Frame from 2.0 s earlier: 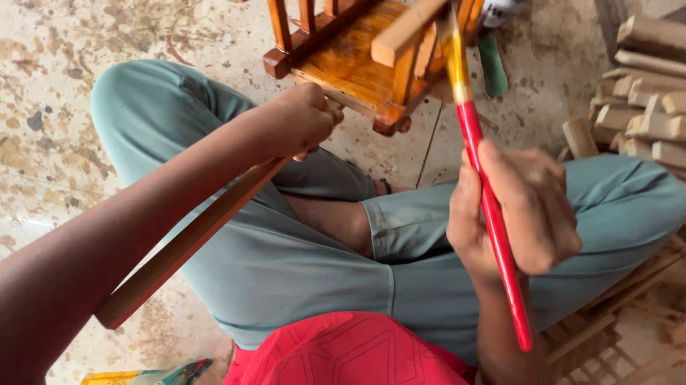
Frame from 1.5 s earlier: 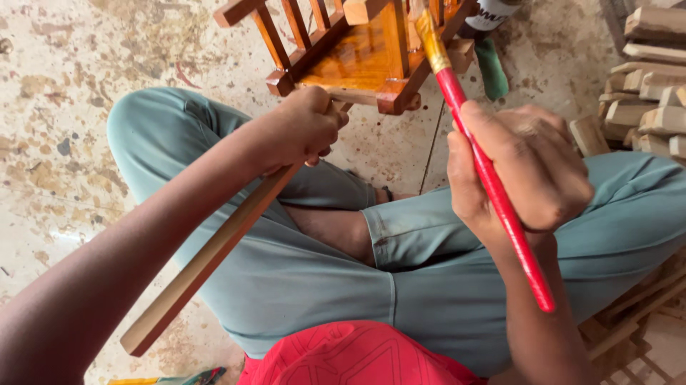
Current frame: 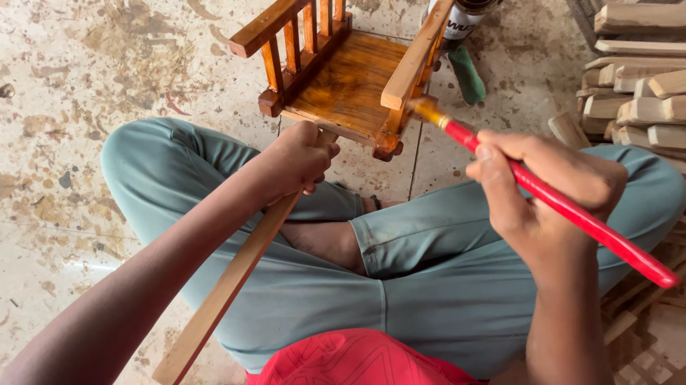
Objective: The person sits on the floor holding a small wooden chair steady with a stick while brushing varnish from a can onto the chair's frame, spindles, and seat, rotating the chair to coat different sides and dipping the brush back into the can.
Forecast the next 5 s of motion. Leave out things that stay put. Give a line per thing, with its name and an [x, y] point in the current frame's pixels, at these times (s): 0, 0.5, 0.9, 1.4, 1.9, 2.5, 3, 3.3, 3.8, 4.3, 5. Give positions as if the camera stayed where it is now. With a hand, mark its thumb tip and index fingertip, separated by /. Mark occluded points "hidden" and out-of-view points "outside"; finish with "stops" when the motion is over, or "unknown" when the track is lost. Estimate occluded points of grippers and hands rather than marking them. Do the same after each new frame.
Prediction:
small wooden chair with long stick handle: [348, 83] [348, 84] [345, 82] [329, 85] [334, 84] [336, 82] [329, 83] [317, 87] [303, 70] [308, 60] [312, 52]
red-handled paintbrush: [539, 189] [522, 186] [545, 177] [500, 148] [466, 164] [572, 141] [520, 152] [505, 170] [624, 11] [581, 10] [606, 17]
left hand: [340, 146]/[327, 160] [341, 150]/[329, 161] [330, 145]/[323, 156] [309, 147]/[299, 158] [311, 148]/[304, 157] [314, 147]/[307, 159] [212, 139]/[282, 140] [93, 195]/[210, 142] [35, 170]/[97, 85] [71, 55]/[130, 54] [97, 42]/[143, 47]
right hand: [496, 147]/[491, 143] [473, 148]/[471, 140] [506, 132]/[503, 123] [473, 125]/[477, 109] [439, 143]/[441, 124] [582, 137]/[577, 120] [521, 133]/[517, 120] [477, 158]/[474, 143] [626, 3]/[615, 8] [601, 15]/[601, 1] [641, 8]/[631, 15]

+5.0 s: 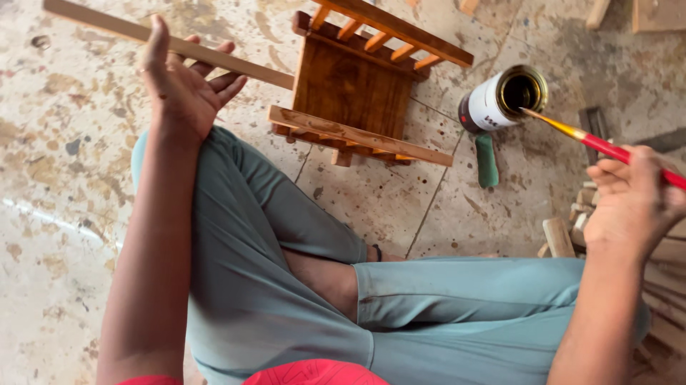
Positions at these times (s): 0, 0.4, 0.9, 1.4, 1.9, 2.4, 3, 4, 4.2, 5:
small wooden chair with long stick handle: [352, 92] [355, 89] [360, 82] [362, 82] [362, 85] [356, 90] [352, 86] [346, 86] stops
red-handled paintbrush: [611, 150] [610, 145] [435, 145] [483, 168] [520, 196] [519, 203] [471, 172] [512, 196] [547, 212] [583, 153]
left hand: [157, 28]/[192, 37] [161, 27]/[197, 32] [186, 27]/[216, 25] [193, 31]/[225, 22] [187, 31]/[219, 20] [172, 29]/[205, 32] [171, 28]/[200, 32] [159, 26]/[190, 31] stops
right hand: [640, 153]/[631, 156] [653, 147]/[627, 156] [467, 137]/[453, 144] [499, 147]/[485, 156] [521, 167]/[508, 176] [518, 177]/[503, 181] [484, 169]/[473, 172] [515, 178]/[503, 182] [542, 192]/[529, 194] [575, 133]/[573, 134]

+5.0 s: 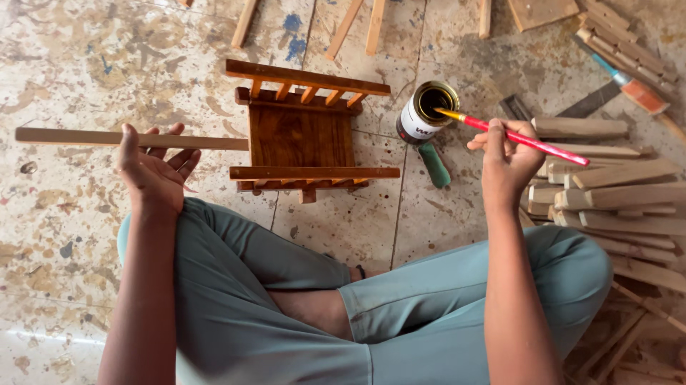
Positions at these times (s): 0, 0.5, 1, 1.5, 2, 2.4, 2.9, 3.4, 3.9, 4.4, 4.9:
red-handled paintbrush: [510, 136] [536, 144] [495, 186] [472, 212] [484, 215] [435, 219] [437, 240] [459, 248] [490, 241] [488, 220] [486, 222]
right hand: [497, 121]/[497, 122] [525, 131]/[527, 134] [509, 184]/[506, 180] [467, 200]/[464, 195] [467, 199]/[464, 194] [422, 214]/[419, 206] [421, 229]/[418, 219] [427, 229]/[424, 224] [453, 222]/[447, 214] [463, 211]/[459, 204] [459, 210]/[457, 207]

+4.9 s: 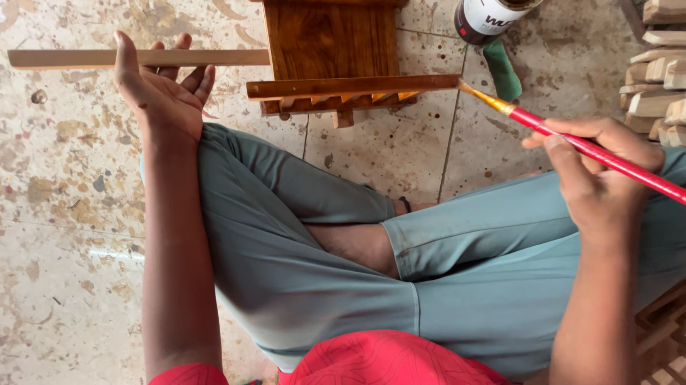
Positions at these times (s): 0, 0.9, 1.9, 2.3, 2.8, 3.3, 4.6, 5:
small wooden chair with long stick handle: [333, 43] [333, 34] [336, 20] [334, 19] [344, 22] [348, 27] stops
red-handled paintbrush: [577, 143] [608, 119] [592, 96] [589, 96] [612, 96] [489, 114] [462, 117] [458, 116]
left hand: [119, 42]/[157, 43] [115, 26]/[154, 13] [131, 15]/[163, 14] [126, 6]/[157, 19] [140, 16]/[168, 7] [163, 18]/[181, 8] stops
right hand: [541, 129]/[536, 125] [578, 114]/[571, 104] [575, 82]/[572, 81] [574, 76]/[570, 75] [597, 70]/[594, 65] [468, 105]/[464, 90] [454, 117]/[449, 102] [447, 116]/[441, 100]

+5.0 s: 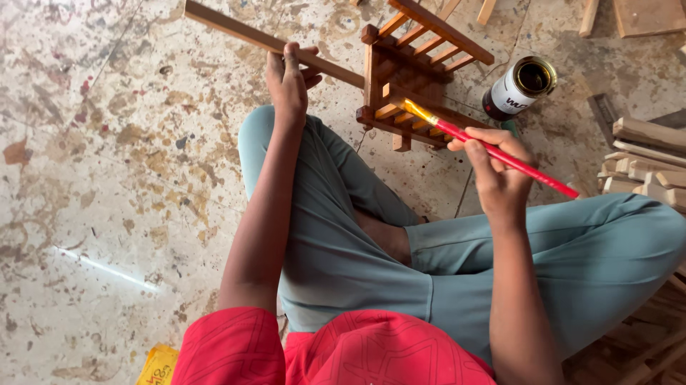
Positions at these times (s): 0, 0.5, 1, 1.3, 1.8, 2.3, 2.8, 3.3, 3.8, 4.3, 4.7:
small wooden chair with long stick handle: [408, 84] [407, 84] [401, 85] [398, 85] [395, 82] [393, 83] [391, 83] [392, 83] [394, 84] [396, 91] [400, 102]
red-handled paintbrush: [486, 148] [517, 139] [533, 142] [544, 139] [554, 156] [575, 164] [574, 169] [532, 178] [506, 172] [605, 83] [529, 56]
left hand: [287, 43]/[296, 43] [283, 45]/[292, 44] [271, 48]/[282, 48] [266, 49]/[277, 48] [263, 49]/[275, 49] [262, 48]/[274, 48] [260, 48]/[272, 48] [260, 47]/[269, 48] [260, 47]/[270, 48] [263, 55]/[274, 57] [266, 74]/[278, 76]
right hand: [479, 146]/[475, 135] [512, 131]/[505, 129] [528, 134]/[522, 133] [536, 132]/[530, 131] [532, 142]/[526, 141] [556, 147]/[553, 146] [555, 153]/[553, 150] [515, 165]/[514, 159] [492, 165]/[492, 161] [554, 67]/[551, 67] [513, 52]/[510, 51]

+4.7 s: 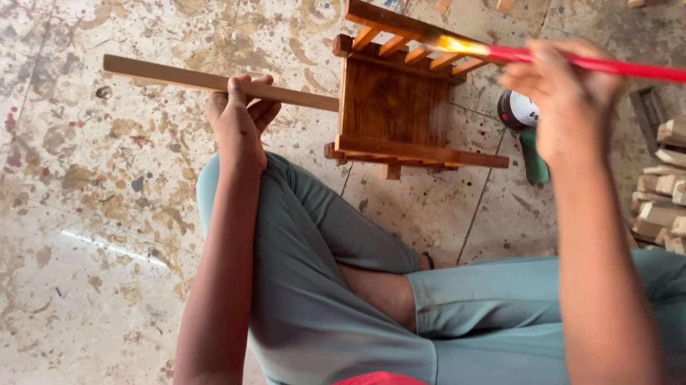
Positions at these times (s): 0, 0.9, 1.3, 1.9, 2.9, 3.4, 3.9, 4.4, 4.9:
small wooden chair with long stick handle: [396, 103] [390, 115] [390, 113] [389, 115] [392, 116] [396, 113] stops
red-handled paintbrush: [563, 60] [556, 140] [539, 139] [546, 137] [495, 129] [458, 106] [448, 107] [477, 94] [455, 100]
left hand: [229, 83]/[245, 81] [213, 89]/[229, 90] [212, 88]/[228, 89] [211, 86]/[227, 86] [218, 85]/[235, 85] [233, 89]/[249, 88] [235, 89]/[251, 87] stops
right hand: [541, 53]/[538, 51] [530, 128]/[530, 113] [516, 117]/[509, 103] [508, 123]/[508, 107] [470, 126]/[476, 112] [415, 97]/[409, 90] [427, 92]/[424, 87] [431, 95]/[430, 86] [420, 98]/[419, 86]

